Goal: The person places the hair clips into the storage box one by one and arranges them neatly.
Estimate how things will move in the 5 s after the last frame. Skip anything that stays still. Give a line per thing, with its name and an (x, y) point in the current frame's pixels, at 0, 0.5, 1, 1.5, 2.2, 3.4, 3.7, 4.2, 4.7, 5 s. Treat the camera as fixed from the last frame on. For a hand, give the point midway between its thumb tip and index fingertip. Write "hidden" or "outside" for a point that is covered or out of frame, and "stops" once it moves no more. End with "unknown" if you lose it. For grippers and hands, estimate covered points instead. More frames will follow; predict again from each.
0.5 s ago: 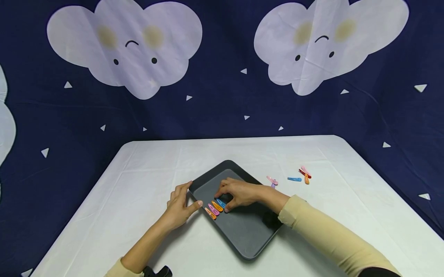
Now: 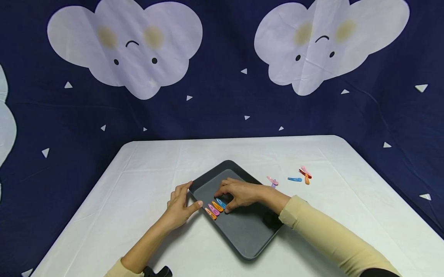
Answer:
light pink hair clip: (272, 180) (272, 180) (272, 180) (272, 180) (272, 180) (272, 178) (272, 178) (271, 178) (271, 171) (268, 168)
right hand: (220, 205) (221, 192) (241, 173) (262, 169) (274, 173) (270, 180) (270, 179) (271, 179) (271, 171) (268, 169)

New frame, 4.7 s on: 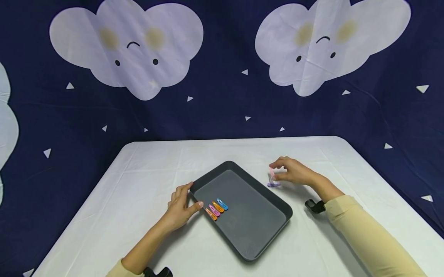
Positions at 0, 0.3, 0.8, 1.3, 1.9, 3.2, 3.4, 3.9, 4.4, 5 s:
light pink hair clip: (271, 172) (269, 168) (259, 171) (243, 180) (232, 188) (226, 200) stops
right hand: (272, 172) (269, 170) (258, 173) (242, 182) (231, 189) (225, 202) (224, 203) (225, 203) (227, 192) (248, 171)

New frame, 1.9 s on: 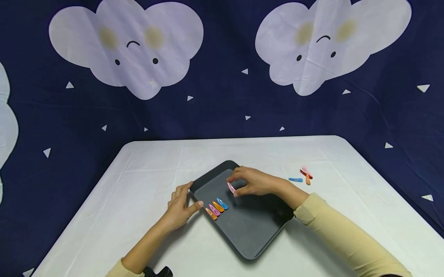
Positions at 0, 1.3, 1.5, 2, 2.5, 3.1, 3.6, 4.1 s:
light pink hair clip: (232, 188) (226, 200) stops
right hand: (231, 189) (225, 202) (224, 202) (225, 202) (227, 192) (248, 170) (267, 175) (276, 183)

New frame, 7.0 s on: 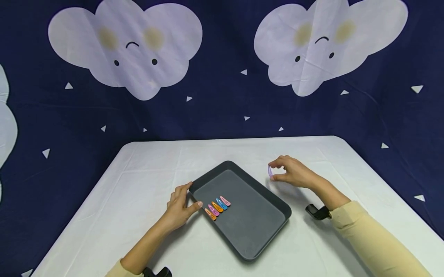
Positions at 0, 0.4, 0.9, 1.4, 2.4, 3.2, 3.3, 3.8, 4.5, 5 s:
lavender hair clip: (271, 172) (261, 169) (247, 174) (234, 182) (228, 197) stops
right hand: (271, 173) (261, 171) (247, 174) (234, 184) (228, 199) (228, 200) (228, 200) (229, 190) (263, 167) (288, 168)

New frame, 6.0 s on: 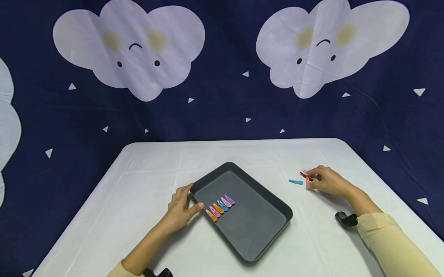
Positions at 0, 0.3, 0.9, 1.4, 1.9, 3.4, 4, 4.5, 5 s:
orange hair clip: (308, 181) (308, 181) (308, 181) (307, 179) (295, 169) (238, 182) (234, 194) stops
right hand: (308, 180) (308, 181) (308, 181) (308, 179) (295, 169) (237, 183) (232, 195) stops

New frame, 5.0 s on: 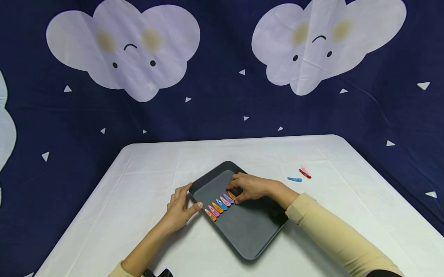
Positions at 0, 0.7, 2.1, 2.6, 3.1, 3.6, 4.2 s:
right hand: (231, 197) (249, 171) (295, 180) (293, 181) (300, 179) (295, 180) (294, 179)

